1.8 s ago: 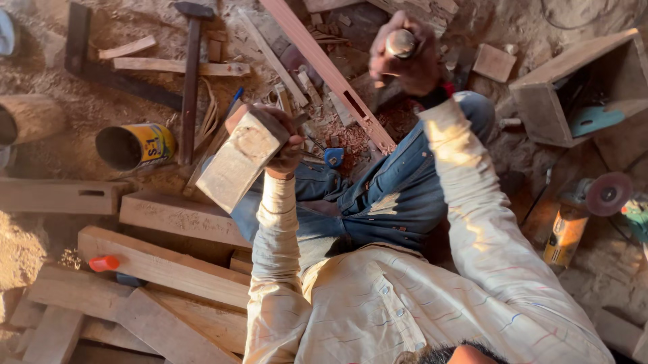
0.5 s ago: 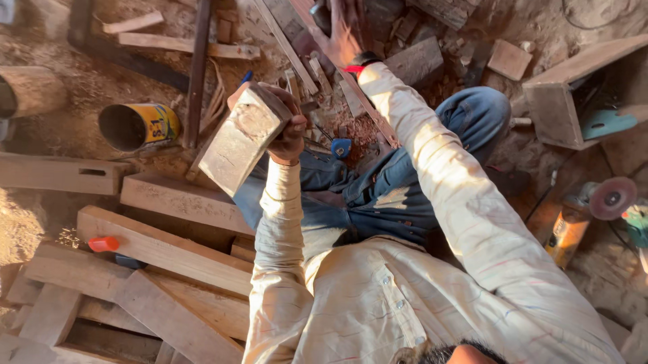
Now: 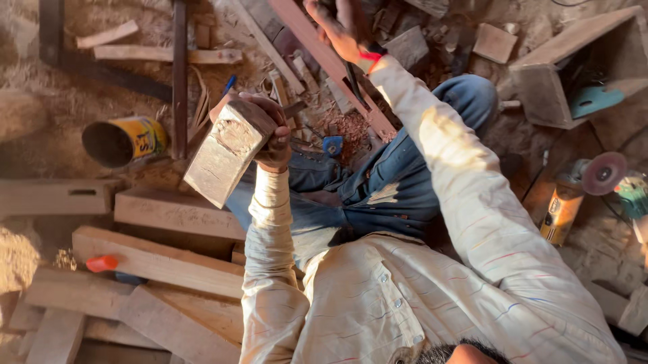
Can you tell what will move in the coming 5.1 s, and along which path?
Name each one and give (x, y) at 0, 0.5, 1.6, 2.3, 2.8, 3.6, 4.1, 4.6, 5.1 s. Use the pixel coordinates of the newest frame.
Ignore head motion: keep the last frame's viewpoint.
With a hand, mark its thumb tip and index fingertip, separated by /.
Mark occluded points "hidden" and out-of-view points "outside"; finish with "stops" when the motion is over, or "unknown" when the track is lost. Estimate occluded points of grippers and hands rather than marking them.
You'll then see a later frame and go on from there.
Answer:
steel adze with wooden handle: (238, 144) (232, 146) (260, 151) (273, 157) (75, 189) (47, 50) (153, 57) (258, 57) (122, 68)
chisel with metal-capped handle: (342, 56) (380, 20) (352, 34) (341, 54) (341, 80) (297, 34) (298, 36) (308, 46) (303, 42)
long reddish mortised beam: (324, 56) (305, 7) stops
left hand: (224, 124)/(240, 103) (248, 116)/(239, 104) (303, 98)/(287, 101) (310, 108)/(296, 110) (106, 103)/(122, 94) (28, 77)/outside (205, 76)/(196, 89) (274, 101)/(263, 85) (241, 88)/(220, 84)
right hand: (304, 16)/outside (363, 29)/(373, 24) (347, 34)/(348, 12) (325, 65)/(333, 64) (317, 91)/(322, 79) (282, 51)/(292, 44) (282, 53)/(298, 48) (290, 63)/(303, 52) (292, 48)/(300, 65)

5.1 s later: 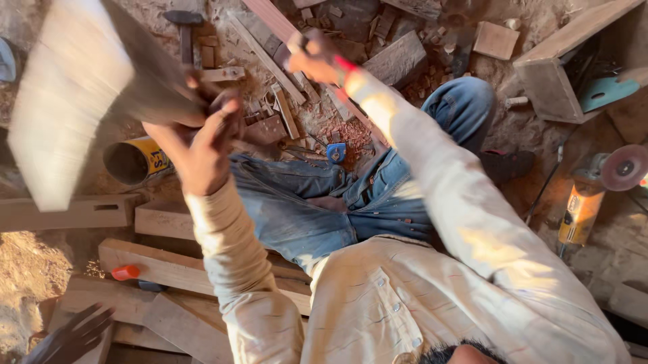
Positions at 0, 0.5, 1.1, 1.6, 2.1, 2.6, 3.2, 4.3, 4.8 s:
steel adze with wooden handle: (127, 91) (242, 151) (239, 168) (224, 156) (232, 173) (227, 166) (224, 170) (63, 118) (155, 81)
chisel with metal-capped handle: (300, 47) (318, 61) (328, 73) (323, 76) (334, 63) (344, 49) (323, 83) (289, 44) (289, 44)
left hand: (236, 100)/(217, 98) (292, 118)/(285, 110) (281, 120)/(280, 142) (258, 117)/(254, 124) (259, 123)/(255, 131) (266, 122)/(260, 129) (286, 127)/(281, 127) (52, 109)/(7, 99) (191, 105)/(175, 101)
right hand: (290, 54)/(299, 69) (302, 78)/(311, 70) (312, 101)/(324, 98) (298, 68)/(312, 54) (337, 57)/(349, 51) (321, 54)/(329, 48) (310, 92)/(323, 87) (277, 62)/(290, 57) (275, 59)/(288, 55)

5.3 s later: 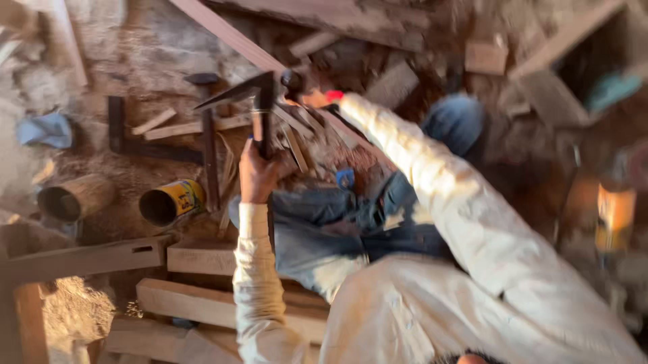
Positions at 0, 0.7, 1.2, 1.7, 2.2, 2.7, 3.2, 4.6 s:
steel adze with wooden handle: (260, 109) (84, 131) (203, 126) (104, 136) (205, 125) (131, 115) (118, 193) (270, 137)
chisel with metal-capped handle: (294, 84) (289, 86) (336, 119) (292, 86) (337, 123) (299, 87) (315, 105) (386, 168)
left hand: (280, 151)/(267, 140) (103, 146)/(61, 144) (242, 168)/(230, 167) (134, 128)/(108, 129) (250, 167)/(234, 161) (209, 119)/(192, 114) (170, 192)/(149, 187) (288, 179)/(274, 174)
right hand: (281, 92)/(294, 87) (280, 101)/(295, 96) (314, 131)/(331, 122) (285, 102)/(303, 99) (312, 124)/(323, 118) (289, 103)/(300, 90) (304, 124)/(312, 99) (356, 159)/(353, 148)

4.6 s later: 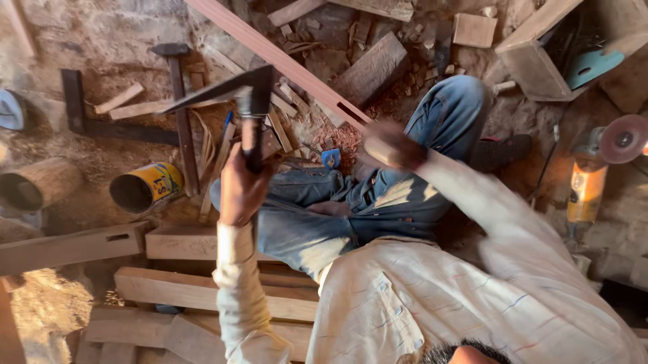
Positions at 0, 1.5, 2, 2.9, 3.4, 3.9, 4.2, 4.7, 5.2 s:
steel adze with wooden handle: (251, 111) (247, 214) (230, 210) (225, 184) (220, 202) (224, 196) (228, 203) (304, 123) (103, 179)
chisel with metal-capped handle: (375, 145) (358, 111) (377, 72) (378, 73) (358, 98) (336, 109) (351, 107) (347, 114) (344, 120)
long reddish mortised beam: (278, 61) (282, 82) (292, 106) stops
left hand: (272, 157)/(256, 153) (264, 165)/(263, 168) (252, 164)/(252, 165) (255, 139)/(252, 147) (250, 153)/(248, 164) (257, 155)/(256, 159) (269, 160)/(265, 161) (304, 164)/(290, 151) (103, 233)/(52, 226)
right hand: (343, 136)/(340, 124) (355, 116)/(370, 106) (351, 88)/(360, 69) (349, 74)/(356, 76) (341, 101)/(348, 99) (320, 112)/(328, 107) (329, 119)/(337, 110) (330, 118)/(335, 107) (330, 121)/(332, 106)

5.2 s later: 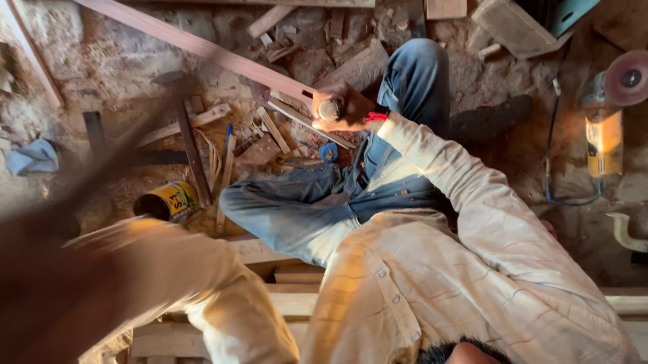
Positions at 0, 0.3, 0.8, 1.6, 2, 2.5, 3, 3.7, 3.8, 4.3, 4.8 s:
steel adze with wooden handle: (91, 172) (284, 119) (231, 156) (239, 189) (238, 187) (232, 184) (227, 192) (177, 95) (245, 93) (198, 101) (228, 78)
chisel with metal-capped handle: (328, 109) (346, 102) (358, 111) (381, 126) (379, 122) (335, 107) (321, 65) (270, 70) (277, 70) (258, 65) (254, 64)
left hand: (96, 219)/(52, 214) (297, 147)/(292, 133) (262, 121)/(248, 122) (261, 128)/(264, 139) (261, 141)/(264, 154) (255, 137)/(255, 140) (245, 147)/(247, 158) (221, 110)/(212, 109) (251, 119)/(242, 115) (239, 124)/(225, 121) (244, 106)/(225, 91)
right hand: (315, 112)/(314, 98) (324, 109)/(320, 94) (241, 83)/(246, 88) (377, 146)/(386, 147) (385, 145)/(396, 146) (317, 109)/(326, 103) (297, 83)/(311, 77) (267, 81)/(277, 73) (272, 82)/(281, 74) (251, 78)/(260, 69) (244, 76)/(247, 65)

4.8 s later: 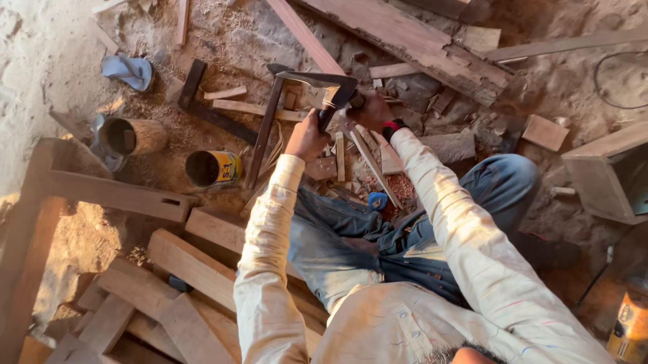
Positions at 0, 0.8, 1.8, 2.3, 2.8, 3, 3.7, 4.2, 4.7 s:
steel adze with wooden handle: (329, 101) (309, 93) (304, 105) (293, 164) (281, 175) (278, 174) (278, 173) (267, 170) (249, 184)
chisel with metal-capped handle: (356, 101) (362, 110) (359, 108) (388, 133) (380, 124) (383, 116) (481, 134) (431, 132) (386, 137)
left hand: (328, 130)/(319, 109) (321, 133)/(304, 111) (332, 138)/(315, 120) (342, 129)/(333, 142) (329, 136)/(321, 146) (327, 135)/(319, 145) (325, 137)/(317, 145) (310, 141)/(300, 147) (287, 153)/(279, 163)
right hand: (343, 107)/(350, 99) (344, 128)/(350, 123) (344, 112)/(357, 106) (371, 150)/(381, 144) (361, 117)/(370, 121) (359, 119)/(369, 116) (489, 121)/(476, 116) (409, 149)/(422, 124) (368, 147)/(377, 141)

